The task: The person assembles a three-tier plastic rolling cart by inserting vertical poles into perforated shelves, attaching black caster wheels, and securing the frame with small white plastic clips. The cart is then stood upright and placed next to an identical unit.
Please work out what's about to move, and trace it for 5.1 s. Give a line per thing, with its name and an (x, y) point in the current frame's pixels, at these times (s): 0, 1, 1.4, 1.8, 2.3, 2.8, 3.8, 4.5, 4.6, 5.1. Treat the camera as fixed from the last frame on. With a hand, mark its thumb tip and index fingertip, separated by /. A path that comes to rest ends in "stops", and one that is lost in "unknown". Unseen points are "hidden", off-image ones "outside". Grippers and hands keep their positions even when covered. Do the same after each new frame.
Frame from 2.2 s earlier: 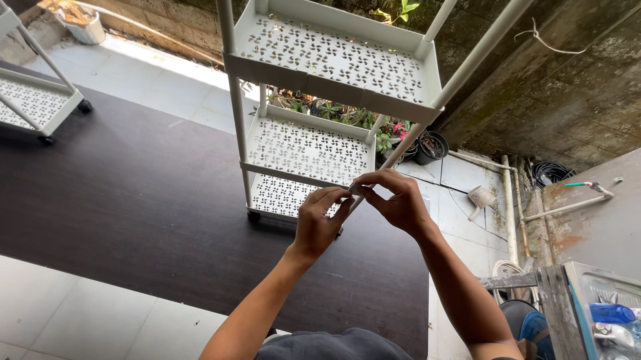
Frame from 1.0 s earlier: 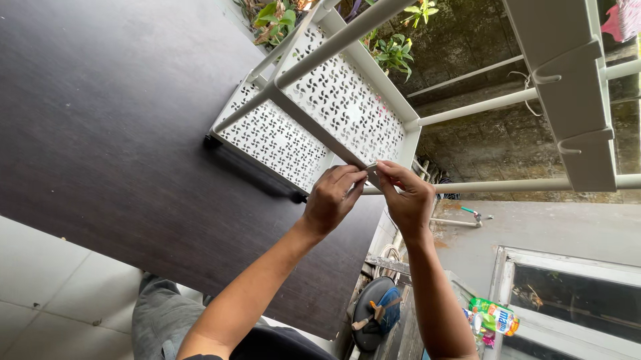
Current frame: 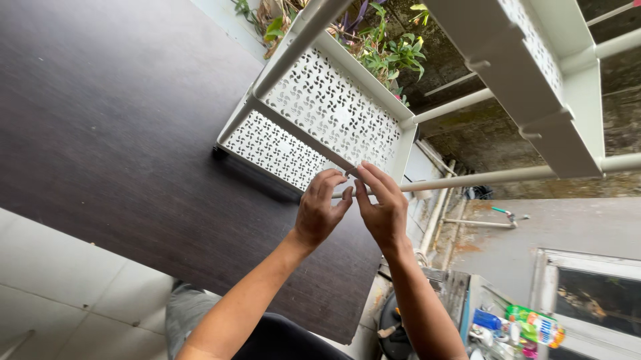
small white plastic clip: (356, 174) hidden hidden hidden hidden (305, 158) stops
small white plastic clip: hidden (326, 163) (326, 163) (334, 160) (366, 186) (370, 217) (262, 149) (246, 120) (245, 120) (231, 119)
left hand: (351, 187)/(344, 179) (351, 179)/(351, 172) (338, 157)/(338, 149) (347, 155)/(345, 153) (383, 190)/(382, 191) (379, 235)/(379, 230) (251, 165)/(251, 155) (231, 124)/(231, 116) (231, 124)/(231, 116) (222, 129)/(225, 122)
right hand: (357, 181)/(360, 166) (360, 183)/(361, 174) (343, 162)/(346, 154) (354, 155)/(355, 149) (397, 190)/(398, 183) (396, 235)/(398, 228) (262, 154)/(261, 144) (240, 116)/(240, 107) (240, 117)/(242, 109) (231, 123)/(227, 112)

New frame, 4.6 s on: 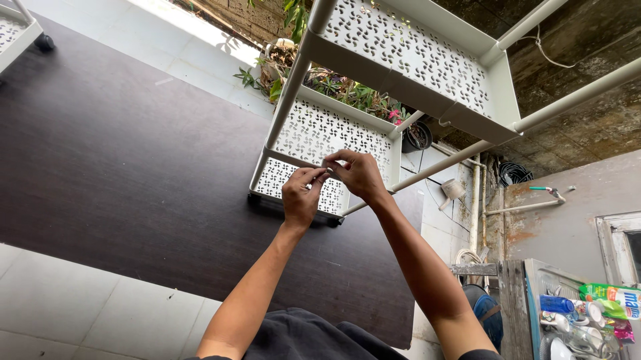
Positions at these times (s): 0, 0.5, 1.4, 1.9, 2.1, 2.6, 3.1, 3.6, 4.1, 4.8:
white tiered rolling cart: (343, 118) (343, 118) (347, 124) (351, 116) (354, 117) (396, 115) (399, 116) (384, 118) (347, 106) (288, 73)
small white plastic clip: (327, 168) (318, 171) hidden hidden hidden (347, 172) (347, 172) hidden hidden hidden
left hand: (326, 174)/(324, 168) (317, 180)/(317, 174) (315, 163)/(319, 162) (309, 157)/(316, 159) (318, 166)/(318, 161) (422, 98)/(441, 60) (415, 98)/(432, 71) (384, 84)/(413, 66) (325, 67)/(361, 45) (245, 26)/outside
right hand: (328, 167)/(327, 160) (326, 173)/(322, 165) (359, 179)/(359, 175) (363, 178)/(365, 175) (361, 180)/(371, 169) (445, 112)/(483, 82) (452, 118)/(479, 92) (444, 117)/(471, 89) (421, 94)/(428, 71) (366, 56)/(361, 38)

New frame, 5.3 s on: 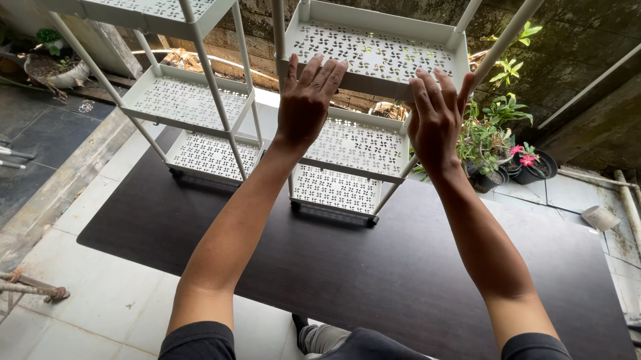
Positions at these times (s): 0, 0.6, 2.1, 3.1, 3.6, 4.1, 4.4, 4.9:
white tiered rolling cart: (358, 120) (346, 113) (319, 94) stops
left hand: (326, 79)/(344, 62) (316, 74)/(341, 57) (285, 69)/(312, 48) (237, 141)/(233, 108) (216, 193)/(211, 158) (186, 95)/(177, 48) outside outside
right hand: (413, 90)/(411, 82) (399, 88)/(404, 75) (413, 108)/(425, 76) (337, 152)/(340, 115) (272, 210)/(273, 174) (265, 112)/(267, 71) outside outside

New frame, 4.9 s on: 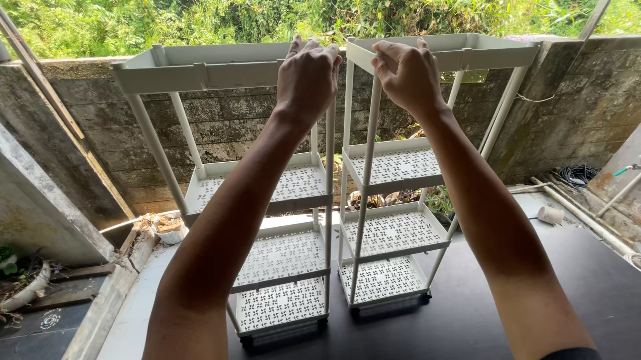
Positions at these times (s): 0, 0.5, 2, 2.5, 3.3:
left hand: (333, 55)/(335, 58) (327, 60)/(333, 62) (362, 184)/(372, 173) (351, 199)/(371, 182) outside
right hand: (376, 57)/(378, 46) (373, 56)/(373, 49) (428, 176)/(415, 163) (425, 188)/(416, 166) outside/(429, 355)

